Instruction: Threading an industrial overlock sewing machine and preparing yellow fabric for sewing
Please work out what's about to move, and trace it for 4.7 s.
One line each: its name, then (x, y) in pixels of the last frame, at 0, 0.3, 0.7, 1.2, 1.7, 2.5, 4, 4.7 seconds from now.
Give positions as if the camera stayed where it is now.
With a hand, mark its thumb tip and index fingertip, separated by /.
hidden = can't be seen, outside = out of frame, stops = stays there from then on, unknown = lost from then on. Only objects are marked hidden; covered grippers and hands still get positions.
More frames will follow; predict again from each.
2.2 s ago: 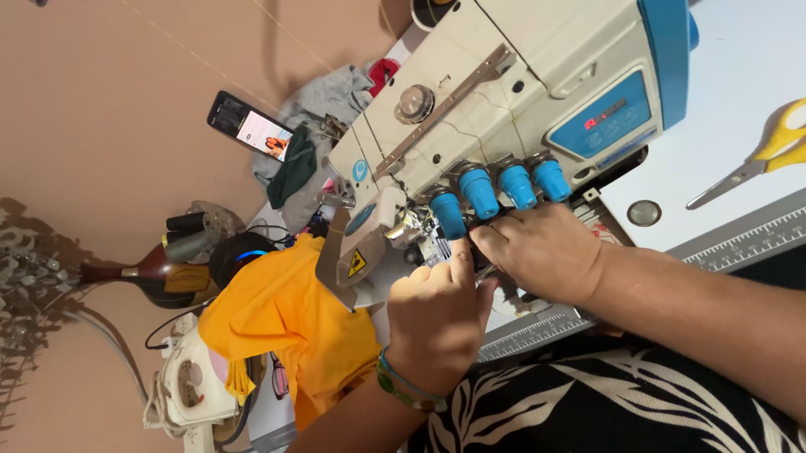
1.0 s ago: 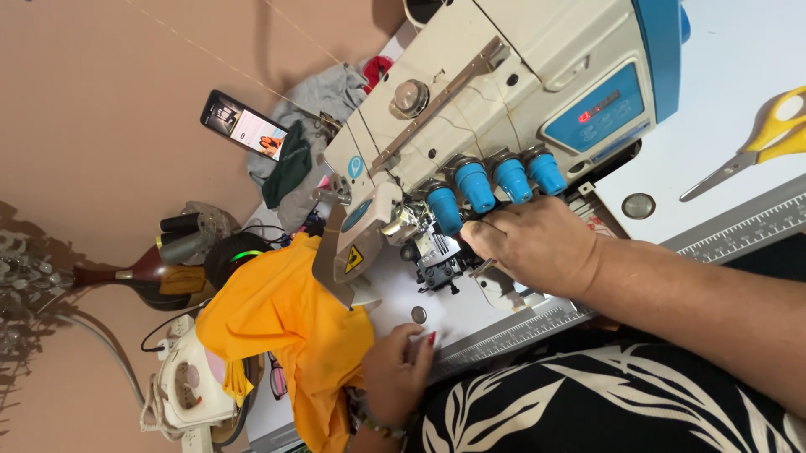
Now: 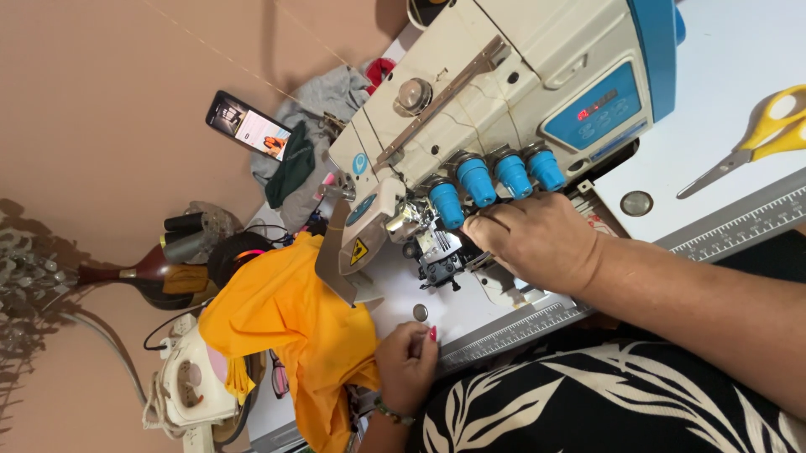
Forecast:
metal tweezers: hidden hidden hidden (486, 259) (494, 263) (492, 238) (472, 230) (470, 231)
left hand: (432, 332)/(434, 343) (467, 299)/(449, 274) (492, 271)/(460, 236) (480, 267)/(458, 234) (481, 265)/(460, 233) (447, 347)/(436, 368) stops
right hand: (487, 226)/(471, 224) (474, 228)/(476, 227) (478, 235)/(485, 230) (485, 234)/(474, 220) (479, 246)/(476, 227) (517, 257)/(495, 226) (485, 241)/(506, 251) (481, 240)/(506, 253)

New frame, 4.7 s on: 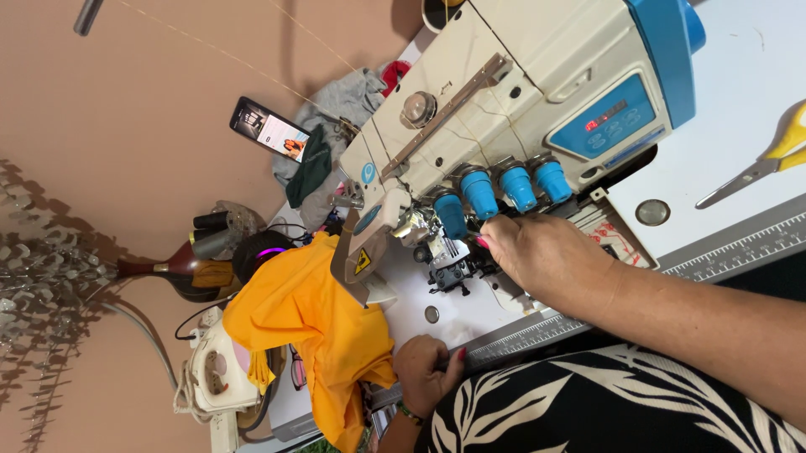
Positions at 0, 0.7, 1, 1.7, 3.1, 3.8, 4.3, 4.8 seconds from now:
metal tweezers: (475, 233) (475, 232) (475, 232) (492, 241) (469, 278) (468, 275) (501, 238) (477, 232)
left hand: (459, 347)/(444, 364) (457, 346)/(442, 365) (458, 346)/(441, 364) (451, 328)/(443, 307) (447, 269)/(466, 258) (445, 269)/(464, 252) (436, 323)/(429, 301) (441, 346)/(440, 365)
right hand: (485, 242)/(510, 255) (486, 244)/(498, 241) (482, 242)/(503, 251) (515, 258)/(509, 247) (485, 293)/(492, 285) (491, 288)/(493, 281) (520, 251)/(523, 264) (488, 242)/(516, 263)

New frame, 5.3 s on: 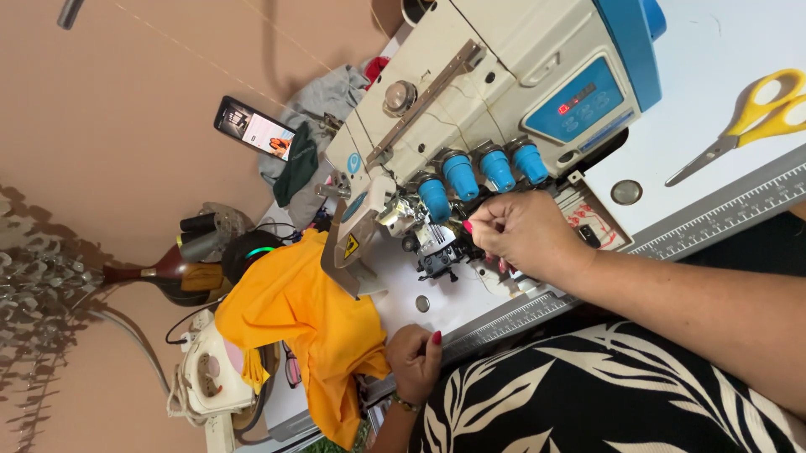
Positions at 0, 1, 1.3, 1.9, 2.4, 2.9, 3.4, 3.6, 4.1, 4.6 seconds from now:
right hand: (472, 232)/(490, 251) (469, 228)/(491, 251) (473, 231)/(484, 248) (472, 232)/(481, 248) (473, 230)/(474, 241) (476, 223)/(512, 237) (478, 219)/(467, 225) (478, 219)/(469, 229) (470, 215)/(469, 232) (486, 227)/(477, 233)

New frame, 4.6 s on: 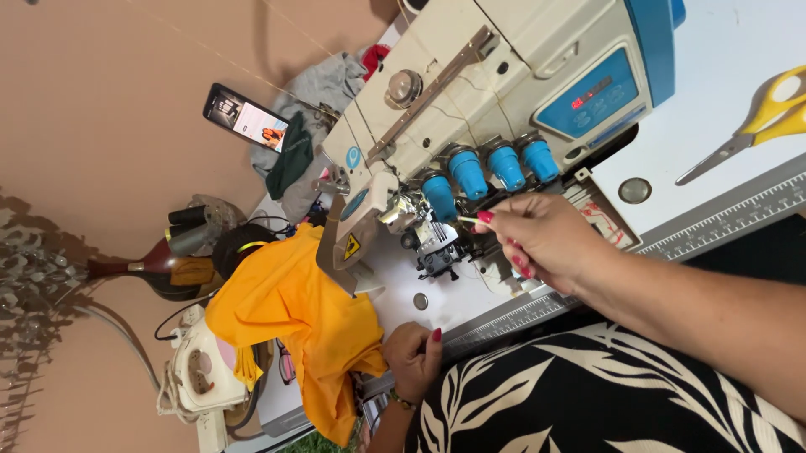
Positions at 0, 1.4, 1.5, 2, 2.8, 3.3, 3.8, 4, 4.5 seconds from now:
right hand: (486, 224)/(477, 231) (480, 213)/(509, 231) (480, 212)/(509, 230) (477, 210)/(507, 231) (472, 211)/(494, 239) (473, 209)/(501, 233) (470, 209)/(495, 234) (467, 210)/(477, 227) (465, 208)/(488, 229)

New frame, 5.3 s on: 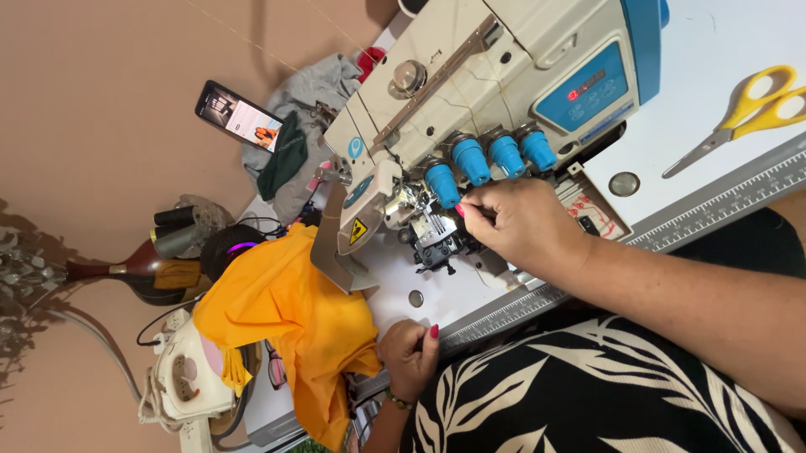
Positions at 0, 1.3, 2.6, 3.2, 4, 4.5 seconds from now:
left hand: (432, 327)/(425, 348) (432, 326)/(426, 347) (432, 326)/(427, 347) (431, 326)/(427, 348) (432, 328)/(427, 350) (431, 324)/(434, 317)
right hand: (463, 205)/(494, 226) (468, 205)/(487, 225) (468, 211)/(494, 230) (465, 211)/(487, 229) (461, 212)/(487, 217) (491, 228)/(486, 233)

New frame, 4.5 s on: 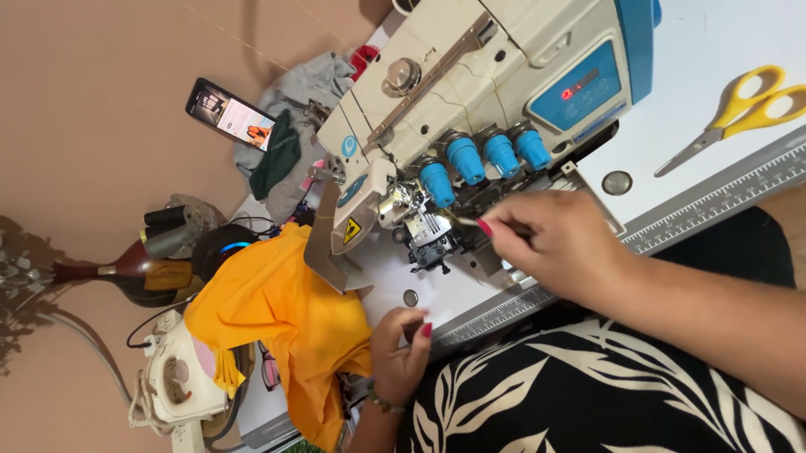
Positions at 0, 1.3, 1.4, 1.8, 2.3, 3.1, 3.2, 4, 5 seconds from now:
metal tweezers: (469, 221) outside (463, 449) (572, 254) (490, 356) hidden hidden hidden hidden
yellow thread strand: hidden hidden hidden hidden hidden (473, 350) (480, 355) (501, 345) (465, 350)
left hand: (426, 324)/(429, 317) outside/(461, 439) (446, 438)/(433, 417) (407, 389)/(419, 365) (459, 381)/(387, 335) (492, 425)/(498, 424) (504, 434)/(518, 427) (505, 399)/(518, 396) (483, 399)/(490, 396)
right hand: (486, 227)/(481, 233) outside/(428, 435) (431, 450)/(429, 426) (535, 262)/(532, 244) (474, 358)/(464, 347) outside outside outside outside

